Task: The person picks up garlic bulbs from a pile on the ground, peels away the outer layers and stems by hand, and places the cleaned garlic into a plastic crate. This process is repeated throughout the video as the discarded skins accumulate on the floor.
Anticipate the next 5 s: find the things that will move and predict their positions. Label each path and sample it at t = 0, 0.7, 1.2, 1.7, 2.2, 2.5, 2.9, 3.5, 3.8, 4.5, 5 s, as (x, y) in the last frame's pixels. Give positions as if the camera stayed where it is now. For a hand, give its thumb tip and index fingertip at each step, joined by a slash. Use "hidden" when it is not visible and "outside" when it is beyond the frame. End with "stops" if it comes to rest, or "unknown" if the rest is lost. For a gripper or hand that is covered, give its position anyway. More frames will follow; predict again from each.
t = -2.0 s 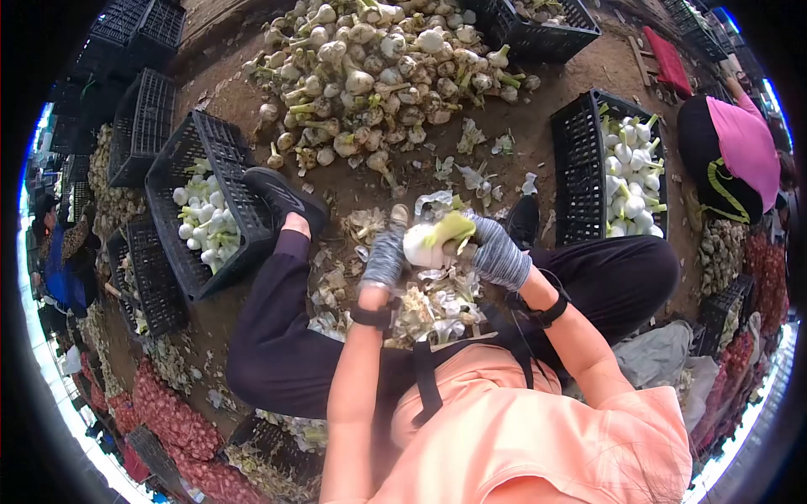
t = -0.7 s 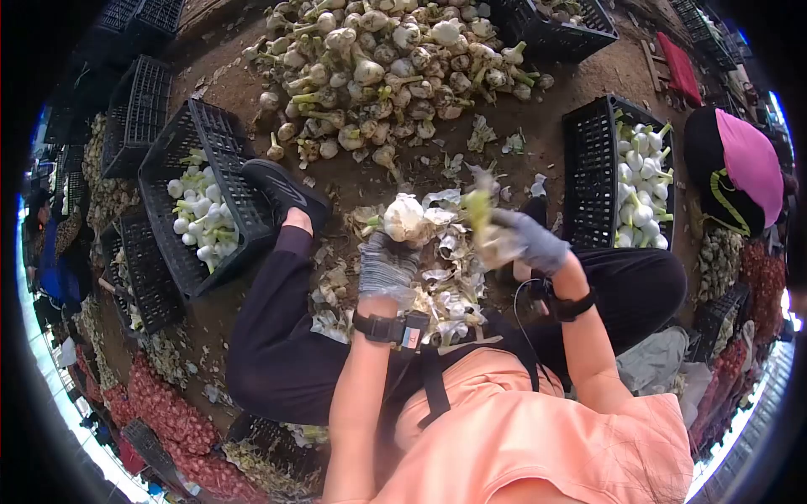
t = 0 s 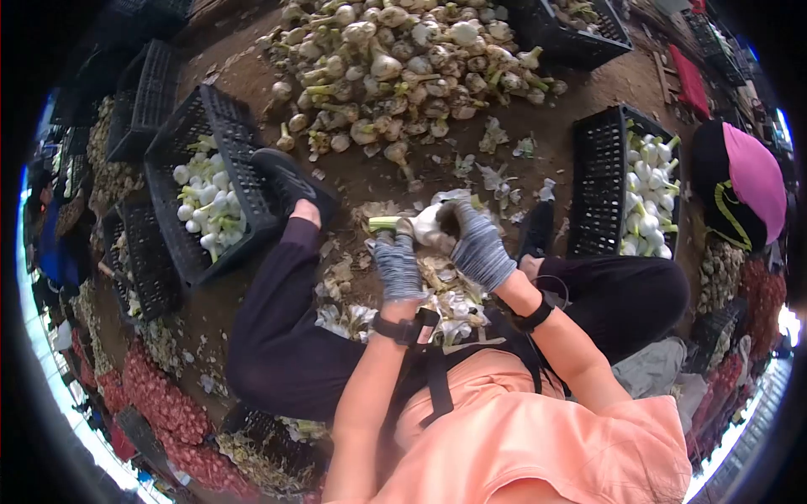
garlic bulb with green stem: (426, 226) (507, 160) hidden hidden hidden hidden hidden hidden hidden hidden hidden
garlic bulb with green stem: (364, 131) (364, 131) (369, 125) (455, 193) (449, 226) (460, 234) (461, 229) (425, 207) (482, 207) hidden hidden
garlic bulb with green stem: (397, 152) (397, 152) (397, 152) (397, 152) (397, 152) (397, 152) (397, 152) (397, 152) (397, 152) (406, 158) (472, 204)
left hand: (398, 218)/(404, 220) (429, 180)/(406, 162) (381, 136)/(357, 119) (462, 216)/(443, 168) (431, 217)/(455, 204) (430, 210)/(433, 205) (478, 233)/(471, 216) (400, 207)/(411, 200) (461, 198)/(461, 195) (406, 149)/(390, 150) (488, 231)/(453, 180)
right hand: (434, 232)/(444, 210) (539, 164)/(514, 154) (576, 157)/(564, 157) (463, 181)/(461, 173) (478, 242)/(472, 222) (488, 244)/(481, 220) (506, 207)/(498, 201) (524, 230)/(515, 213) (502, 203)/(498, 182) (517, 184)/(507, 182) (491, 196)/(482, 191)

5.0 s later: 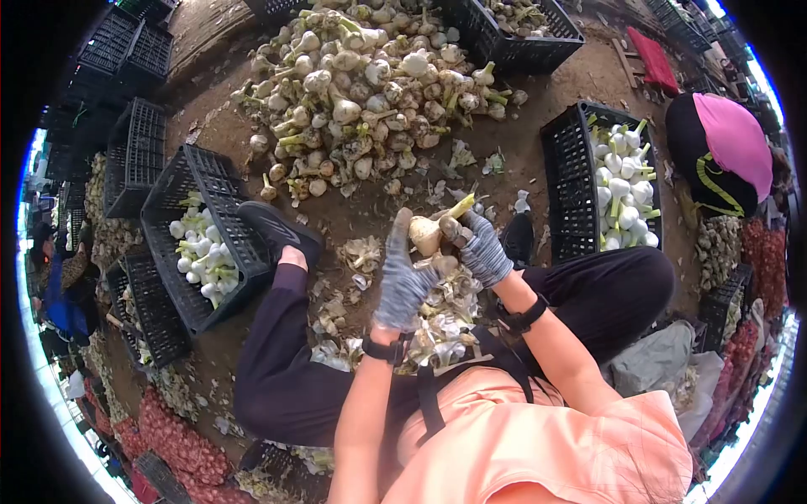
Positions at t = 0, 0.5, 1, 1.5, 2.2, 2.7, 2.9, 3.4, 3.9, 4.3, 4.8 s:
garlic bulb with green stem: (427, 232) (419, 253) (434, 247) (433, 258) (431, 263) (425, 259) (414, 249) (413, 253) (413, 242) (423, 252) (416, 251)
left hand: (444, 255)/(408, 213) (387, 239)/(415, 240) (435, 250)/(428, 234) (416, 257)/(420, 245) (421, 261)/(424, 246) (407, 259)/(412, 243) (390, 250)/(393, 232) (394, 254)/(409, 239) (395, 241)/(396, 237) (409, 242)/(403, 236) (398, 240)/(399, 236)
right hand: (444, 222)/(438, 218) (447, 265)/(439, 248) (459, 251)/(451, 233) (451, 246)/(447, 245) (444, 245)/(438, 236) (449, 257)/(444, 236) (454, 279)/(445, 264) (444, 250)/(437, 241) (461, 243)/(460, 226) (437, 245)/(439, 238) (454, 252)/(457, 240)

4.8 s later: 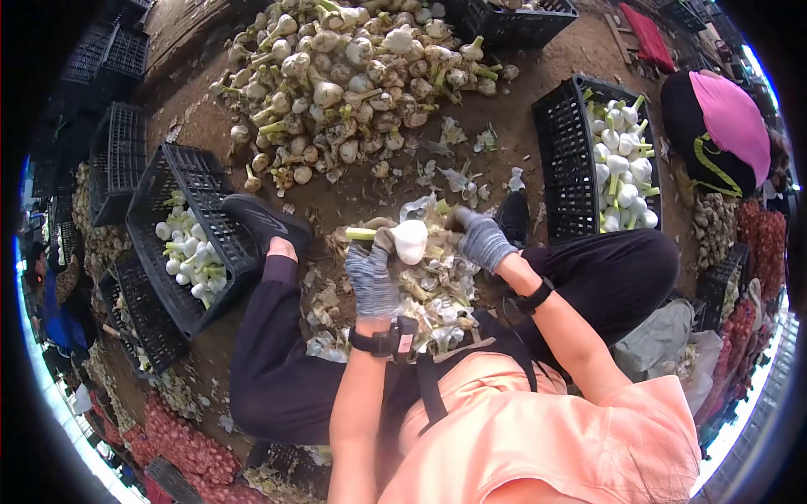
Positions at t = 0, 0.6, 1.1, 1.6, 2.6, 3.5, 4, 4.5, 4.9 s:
garlic bulb with green stem: (407, 239) (570, 160) hidden hidden hidden hidden hidden hidden hidden
small garlic bulb with stem: (381, 169) (381, 169) (386, 163) (445, 199) (454, 217) (444, 234) (452, 262) (399, 224) (395, 224)
left hand: (388, 229)/(389, 224) (406, 191)/(385, 183) (385, 162)/(375, 154) (441, 206)/(433, 186) (464, 233)/(435, 200) (426, 230)/(415, 223) (437, 251)/(442, 249) (381, 232)/(392, 222) (375, 227)/(385, 221)
right hand: (448, 236)/(451, 224) (597, 157)/(566, 148) (471, 193)/(465, 190) (457, 191)/(449, 186) (453, 232)/(446, 219) (450, 243)/(442, 225) (458, 226)/(449, 226) (465, 241)/(459, 234) (474, 189)/(457, 180)

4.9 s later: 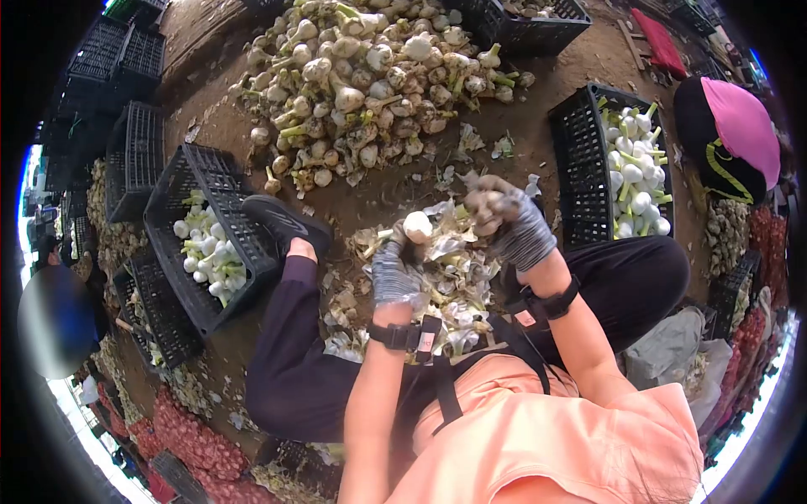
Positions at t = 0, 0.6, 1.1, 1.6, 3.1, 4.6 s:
garlic bulb with yellow-green stem: hidden hidden hidden hidden (411, 165) (432, 259)
left hand: (397, 230)/(406, 226) (401, 223)/(399, 225) (405, 228)/(403, 234) (413, 234)/(407, 235) (372, 216)/(363, 205) (417, 270)/(427, 231)
right hand: (494, 196)/(478, 187) (431, 218)/(430, 215) (434, 237)/(433, 230) (434, 225)/(432, 220) (415, 155)/(420, 161) (465, 242)/(466, 228)

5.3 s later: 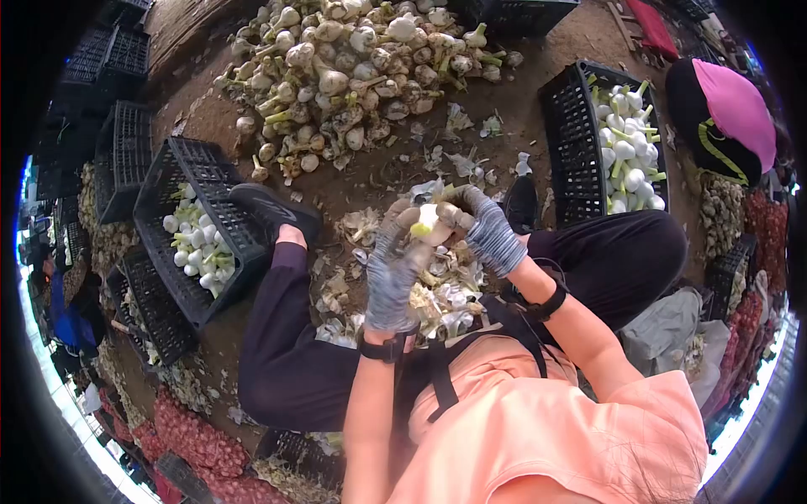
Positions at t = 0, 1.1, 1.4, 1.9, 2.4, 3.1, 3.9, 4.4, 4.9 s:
garlic bulb with yellow-green stem: (429, 224) (421, 234) (430, 232) (426, 227) (433, 231) (429, 229) (425, 229) (420, 229) (183, 246)
left hand: (425, 244)/(413, 213) (415, 241)/(404, 221) (423, 242)/(412, 221) (423, 243)/(411, 226) (424, 243)/(412, 224) (421, 240)/(410, 223) (414, 237)/(409, 218) (409, 232)/(402, 218) (215, 261)/(215, 240)
right hand: (440, 211)/(440, 205) (466, 212)/(467, 201) (440, 232)/(443, 214) (451, 225)/(451, 208) (452, 230)/(449, 217) (448, 230)/(446, 216) (443, 214)/(446, 205) (438, 230)/(436, 213) (425, 144)/(428, 140)

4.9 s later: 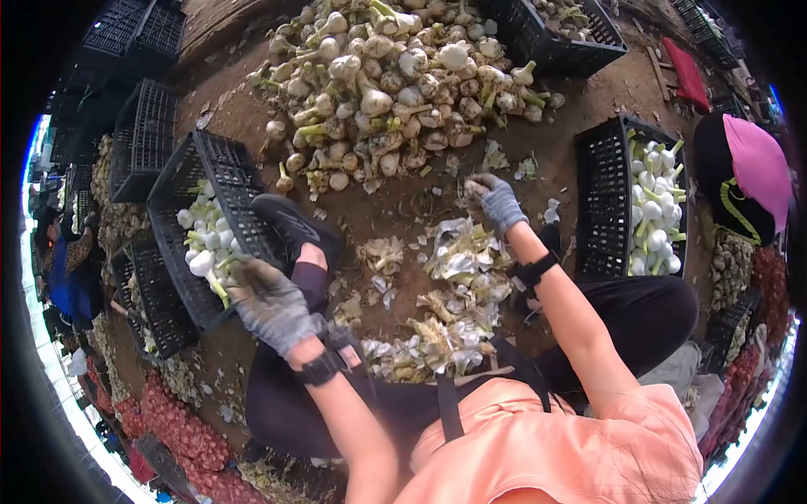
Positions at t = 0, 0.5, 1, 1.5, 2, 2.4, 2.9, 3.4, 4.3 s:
small garlic bulb with green stem: hidden (409, 95) (438, 245) (457, 272) (456, 285) (460, 282) (465, 285) (468, 284) (459, 287)
left hand: (237, 285)/(238, 262) (397, 233)/(394, 223) (454, 267)/(431, 229) (467, 296)/(452, 259) (431, 264)/(465, 287) (457, 302)/(454, 266) (459, 299)/(454, 264) (455, 293)/(455, 268) (450, 289)/(448, 274)
right hand: (465, 185)/(467, 181) (416, 105)/(410, 93) (461, 235)/(450, 227) (472, 264)/(468, 255) (483, 295)/(476, 273) (498, 263)/(489, 252) (487, 285)/(483, 270) (485, 286)/(481, 270) (472, 278)/(470, 257)

